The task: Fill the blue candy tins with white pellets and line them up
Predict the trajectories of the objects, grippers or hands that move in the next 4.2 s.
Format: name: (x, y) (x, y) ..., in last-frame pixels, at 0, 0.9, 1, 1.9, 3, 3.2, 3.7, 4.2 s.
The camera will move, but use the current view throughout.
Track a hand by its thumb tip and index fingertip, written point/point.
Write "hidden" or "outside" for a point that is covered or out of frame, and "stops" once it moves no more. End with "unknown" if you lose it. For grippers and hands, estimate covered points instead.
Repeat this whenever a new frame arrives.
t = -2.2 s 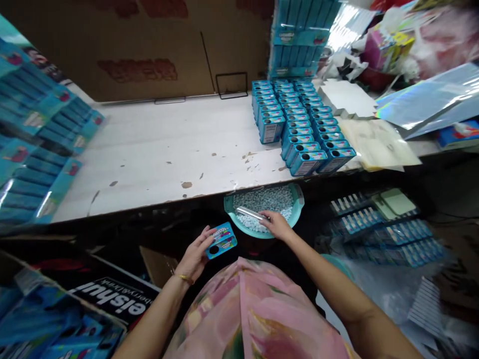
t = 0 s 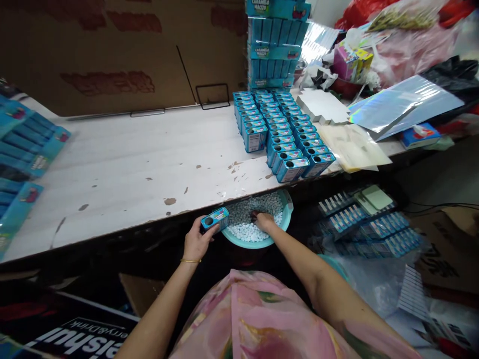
narrow metal scoop: (254, 216) (248, 213) (248, 213) (254, 213) (255, 210) (265, 215) (252, 214) (248, 213)
blue candy tin: (215, 218) (239, 217) (238, 217) (223, 217) (235, 217) (228, 217) (218, 216) (236, 216)
left hand: (218, 226)/(210, 218) (241, 222)/(237, 212) (241, 221)/(236, 212) (225, 223)/(216, 215) (236, 222)/(231, 211) (227, 222)/(222, 212) (221, 221)/(213, 214) (237, 222)/(233, 211)
right hand: (255, 222)/(253, 216) (258, 213)/(256, 212) (261, 212)/(259, 212) (265, 219)/(261, 213) (268, 213)/(268, 211) (271, 217)/(269, 213) (261, 220)/(257, 214) (256, 215)/(257, 215)

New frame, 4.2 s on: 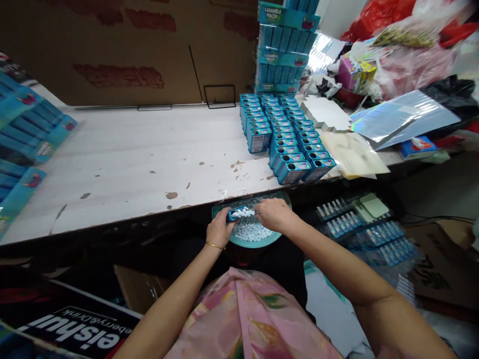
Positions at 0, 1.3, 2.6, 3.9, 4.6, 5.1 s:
narrow metal scoop: (248, 211) (248, 216) (267, 225) (256, 225) (268, 215) (252, 215)
blue candy tin: (236, 214) (231, 216) (262, 145) stops
blue candy tin: hidden hidden hidden outside (182, 293) (183, 263)
left hand: (236, 220)/(232, 209) (232, 221)/(227, 211) (255, 155)/(248, 142) outside (179, 311)/(189, 266) (184, 270)/(181, 253)
right hand: (255, 214)/(256, 214) (260, 219)/(256, 216) (279, 232)/(273, 225) (261, 231)/(262, 227) (276, 218)/(275, 216) (249, 219)/(247, 214)

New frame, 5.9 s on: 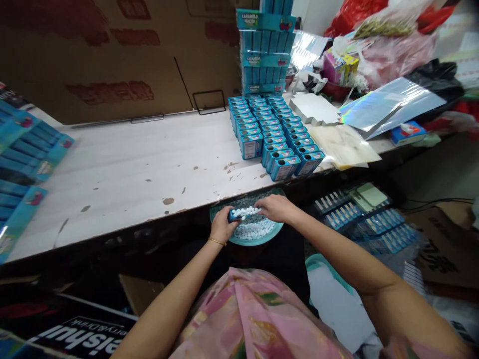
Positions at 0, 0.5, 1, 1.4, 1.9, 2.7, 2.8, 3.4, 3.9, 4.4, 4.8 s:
blue candy tin: (235, 215) (232, 215) (208, 220) (218, 216) (236, 216) (210, 220) (211, 219) (232, 215) (232, 214) (213, 220) (220, 217)
left hand: (238, 220)/(235, 210) (237, 219)/(233, 210) (213, 223)/(203, 216) (221, 220)/(213, 211) (235, 220)/(233, 210) (214, 223)/(204, 216) (214, 222)/(205, 215) (233, 219)/(229, 210) (233, 219)/(229, 210) (215, 223)/(207, 215) (221, 220)/(214, 211)
right hand: (260, 213)/(256, 209) (262, 209)/(259, 207) (249, 222)/(245, 217) (263, 215)/(259, 210) (253, 210)/(252, 210) (250, 221)/(248, 216) (253, 220)/(250, 215) (256, 211)/(252, 205) (262, 207)/(262, 206) (248, 222)/(246, 217) (262, 215)/(258, 211)

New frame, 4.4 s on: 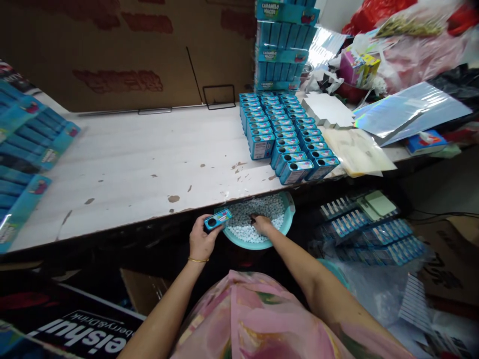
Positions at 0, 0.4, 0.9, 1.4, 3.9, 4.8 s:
narrow metal scoop: (253, 219) (259, 212) (250, 214) (251, 214) (270, 223) (255, 217)
blue candy tin: (218, 220) (225, 217) (237, 218) (239, 217) (263, 156) (263, 156)
blue candy tin: hidden hidden hidden hidden outside (142, 272)
left hand: (221, 225)/(212, 216) (227, 222)/(220, 212) (238, 223)/(237, 213) (240, 222)/(237, 211) outside (148, 267)/(153, 253)
right hand: (253, 224)/(251, 219) (269, 219)/(265, 214) (262, 217)/(259, 210) (261, 216)/(260, 214) (276, 224)/(276, 220) (258, 223)/(254, 217)

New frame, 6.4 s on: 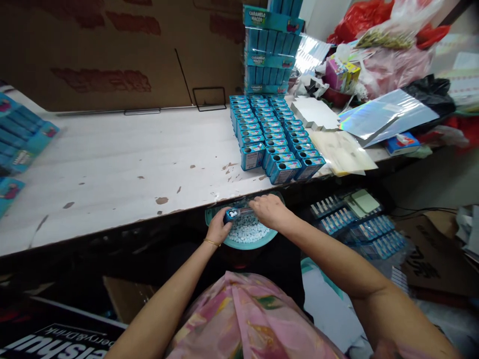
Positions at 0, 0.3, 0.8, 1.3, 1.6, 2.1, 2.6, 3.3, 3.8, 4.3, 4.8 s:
narrow metal scoop: (245, 209) (258, 216) (247, 217) (243, 211) (241, 211) (243, 219) (248, 210) (241, 210) (248, 214) (244, 218) (251, 212)
blue candy tin: (233, 214) (221, 216) (213, 216) (233, 217) (232, 216) (214, 217) (225, 217) (232, 216) (237, 216) (218, 217) (221, 217)
left hand: (232, 221)/(233, 209) (221, 222)/(217, 210) (213, 223)/(208, 212) (229, 223)/(232, 210) (229, 223)/(231, 210) (214, 224)/(209, 213) (224, 222)/(222, 211) (229, 223)/(231, 210) (232, 222)/(234, 209) (215, 224)/(213, 212) (218, 224)/(215, 213)
right hand: (258, 210)/(255, 210) (265, 218)/(262, 215) (256, 221)/(252, 215) (256, 214)/(252, 208) (254, 210)/(252, 210) (246, 225)/(243, 220) (260, 215)/(256, 210) (251, 210)/(250, 209) (260, 215)/(257, 212) (250, 221)/(247, 218) (261, 218)/(256, 212)

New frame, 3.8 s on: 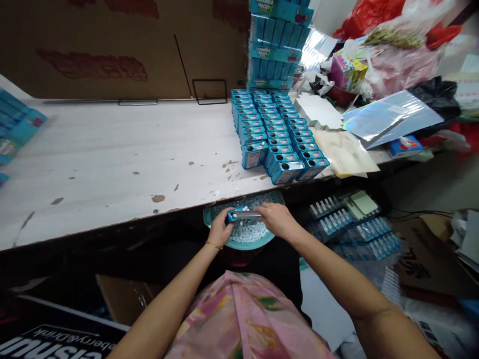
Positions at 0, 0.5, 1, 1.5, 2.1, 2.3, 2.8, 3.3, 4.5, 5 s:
narrow metal scoop: (249, 214) (244, 217) (251, 212) (240, 212) (247, 220) (242, 221) (239, 215) (249, 211) (252, 222) (251, 226)
blue candy tin: (236, 215) (216, 215) (219, 216) (229, 217) (216, 219) (210, 219) (226, 218) (230, 216) (257, 164) (257, 164)
left hand: (232, 222)/(234, 209) (214, 224)/(212, 212) (217, 224)/(214, 212) (225, 225)/(228, 211) (214, 227)/(212, 215) (211, 226)/(206, 214) (222, 227)/(224, 212) (221, 228)/(227, 213) (161, 208)/(135, 193) outside
right hand: (261, 217)/(257, 213) (249, 221)/(246, 217) (261, 218)/(256, 212) (252, 215)/(251, 216) (250, 224)/(247, 219) (243, 224)/(240, 218) (252, 218)/(248, 214) (260, 214)/(258, 213) (261, 226)/(257, 220) (256, 231)/(257, 227)

